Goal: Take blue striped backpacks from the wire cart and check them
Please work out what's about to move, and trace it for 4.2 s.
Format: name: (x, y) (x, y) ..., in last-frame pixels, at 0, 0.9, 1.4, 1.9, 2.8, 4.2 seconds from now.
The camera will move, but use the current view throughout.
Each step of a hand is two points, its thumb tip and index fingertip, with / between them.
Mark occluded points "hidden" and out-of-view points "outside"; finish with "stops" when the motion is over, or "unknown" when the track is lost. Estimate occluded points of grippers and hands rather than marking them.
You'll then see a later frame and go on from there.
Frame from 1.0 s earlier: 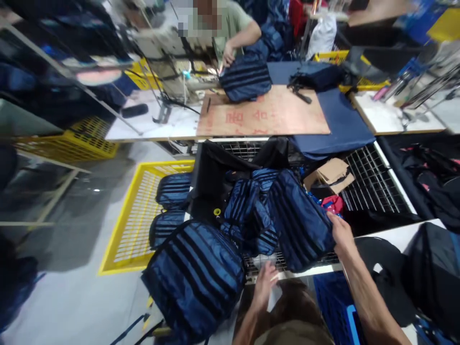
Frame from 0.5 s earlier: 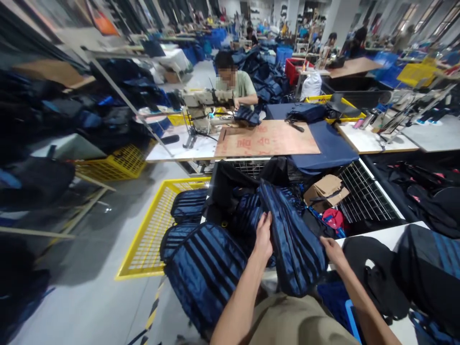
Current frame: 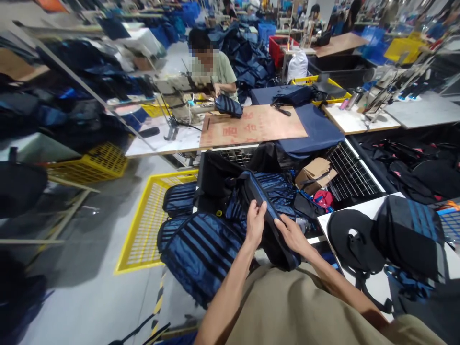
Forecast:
blue striped backpack: (269, 222) (267, 219) (306, 209) (287, 203) (284, 232) (284, 228)
right hand: (275, 218)/(276, 226) (275, 226)/(279, 227) (336, 183)/(336, 189) unknown

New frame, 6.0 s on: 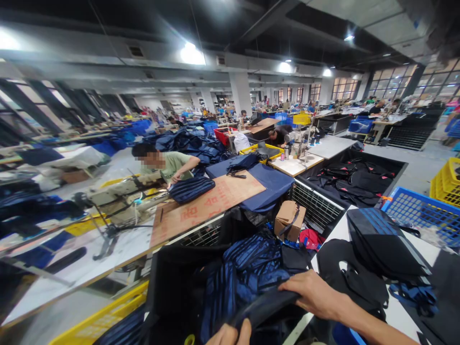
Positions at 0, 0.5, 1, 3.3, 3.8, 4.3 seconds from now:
blue striped backpack: (264, 318) (261, 314) (256, 312) outside stops
right hand: (298, 297)/(281, 291) (285, 289)/(282, 288) (267, 265)/(275, 270) unknown

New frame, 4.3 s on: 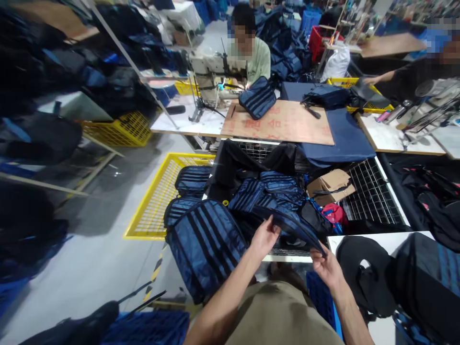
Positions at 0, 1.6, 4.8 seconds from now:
blue striped backpack: (286, 230) (326, 234) (334, 246)
right hand: (315, 244)/(317, 246) (380, 213)/(367, 215) (410, 248)/(391, 235)

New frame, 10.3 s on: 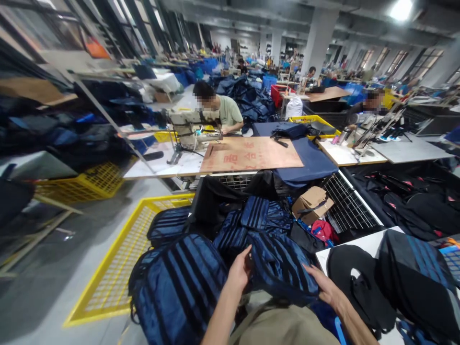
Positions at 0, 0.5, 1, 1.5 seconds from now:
blue striped backpack: (280, 266) (266, 241) (288, 250) (273, 238)
right hand: (300, 264)/(299, 268) (285, 266)/(279, 243) (327, 234)/(327, 226) (309, 241)/(303, 225)

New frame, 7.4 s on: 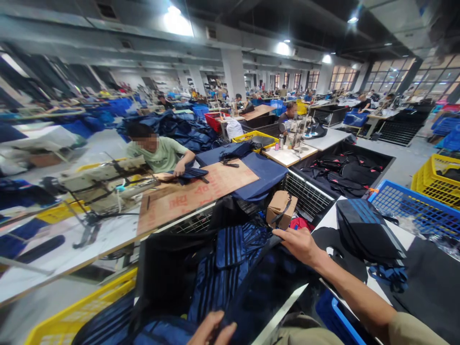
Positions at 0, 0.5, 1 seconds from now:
blue striped backpack: (266, 292) (247, 287) (205, 304)
right hand: (280, 239)/(272, 232) (290, 236)/(280, 228) (228, 209)/(227, 198)

